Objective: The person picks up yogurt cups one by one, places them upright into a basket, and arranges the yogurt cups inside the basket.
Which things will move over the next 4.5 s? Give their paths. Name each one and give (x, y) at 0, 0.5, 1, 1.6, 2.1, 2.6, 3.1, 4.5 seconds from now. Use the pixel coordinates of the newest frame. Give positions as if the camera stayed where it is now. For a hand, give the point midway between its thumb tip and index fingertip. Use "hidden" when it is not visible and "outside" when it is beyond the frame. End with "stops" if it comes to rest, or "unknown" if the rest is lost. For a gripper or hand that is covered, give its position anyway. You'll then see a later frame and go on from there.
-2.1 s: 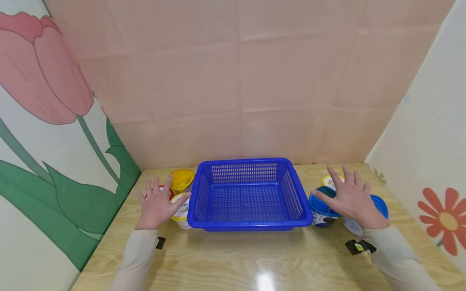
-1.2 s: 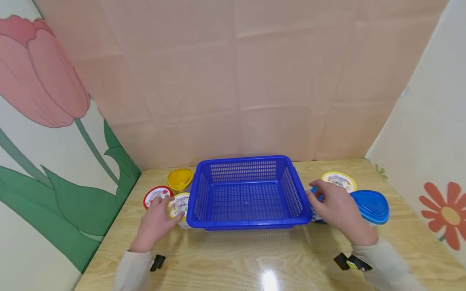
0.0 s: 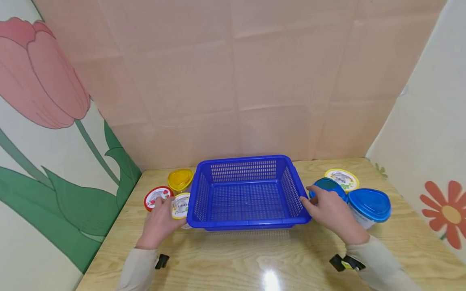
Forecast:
white yogurt cup with yellow-rimmed printed lid: (181, 210) (181, 210) (180, 210) (180, 210) (177, 212) (173, 209) (170, 201) (181, 179)
left hand: (191, 208) (189, 206) (189, 208) (188, 209) (182, 209) (177, 206) (175, 199) (187, 178)

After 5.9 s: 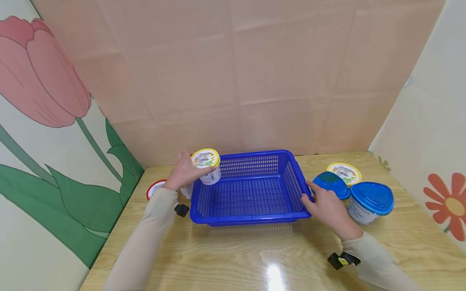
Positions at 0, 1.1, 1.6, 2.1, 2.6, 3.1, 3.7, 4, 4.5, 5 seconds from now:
white yogurt cup with yellow-rimmed printed lid: (208, 166) (218, 173) (223, 178) stops
left hand: (213, 162) (224, 167) (229, 170) stops

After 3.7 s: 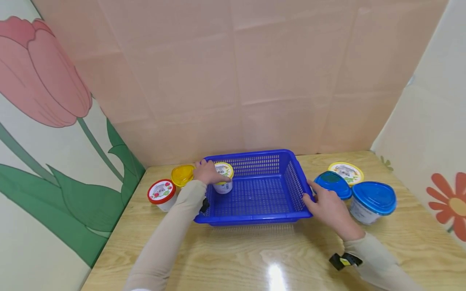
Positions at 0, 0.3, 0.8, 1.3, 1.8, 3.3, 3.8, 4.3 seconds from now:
left hand: (230, 173) (229, 173) (229, 172) (229, 172) (229, 173) (180, 184) (171, 189) (170, 192)

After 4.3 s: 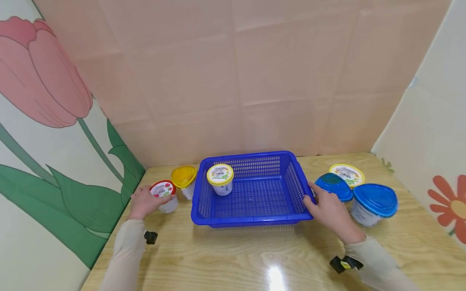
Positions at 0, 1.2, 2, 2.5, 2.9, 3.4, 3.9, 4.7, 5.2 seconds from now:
white yogurt cup with red-rimmed lid: (165, 196) (164, 196) (161, 196) (159, 194) (158, 190) (159, 187) (161, 182) (179, 172) (197, 177)
left hand: (171, 193) (169, 192) (166, 192) (163, 190) (163, 187) (164, 182) (168, 177) (184, 168) (203, 172)

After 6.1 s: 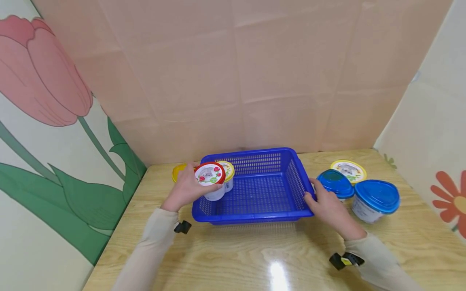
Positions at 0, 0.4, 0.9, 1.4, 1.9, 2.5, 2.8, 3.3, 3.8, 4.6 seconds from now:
white yogurt cup with red-rimmed lid: (211, 180) (210, 184) (215, 191) (219, 194) (220, 195) (221, 198) stops
left hand: (219, 175) (217, 180) (221, 190) (224, 191) (226, 192) (228, 195) stops

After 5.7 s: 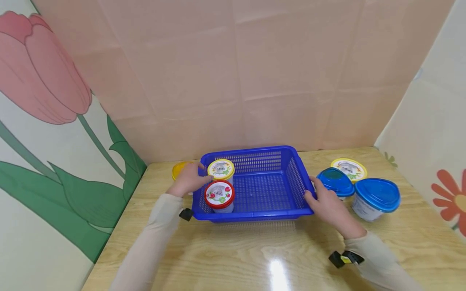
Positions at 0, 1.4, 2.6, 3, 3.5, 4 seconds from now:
yogurt cup with solid yellow triangular lid: (179, 170) (187, 176) (186, 177) (185, 176) (184, 173) (182, 170)
left hand: (216, 174) (193, 170) (192, 169) (189, 167) (189, 164) (187, 161)

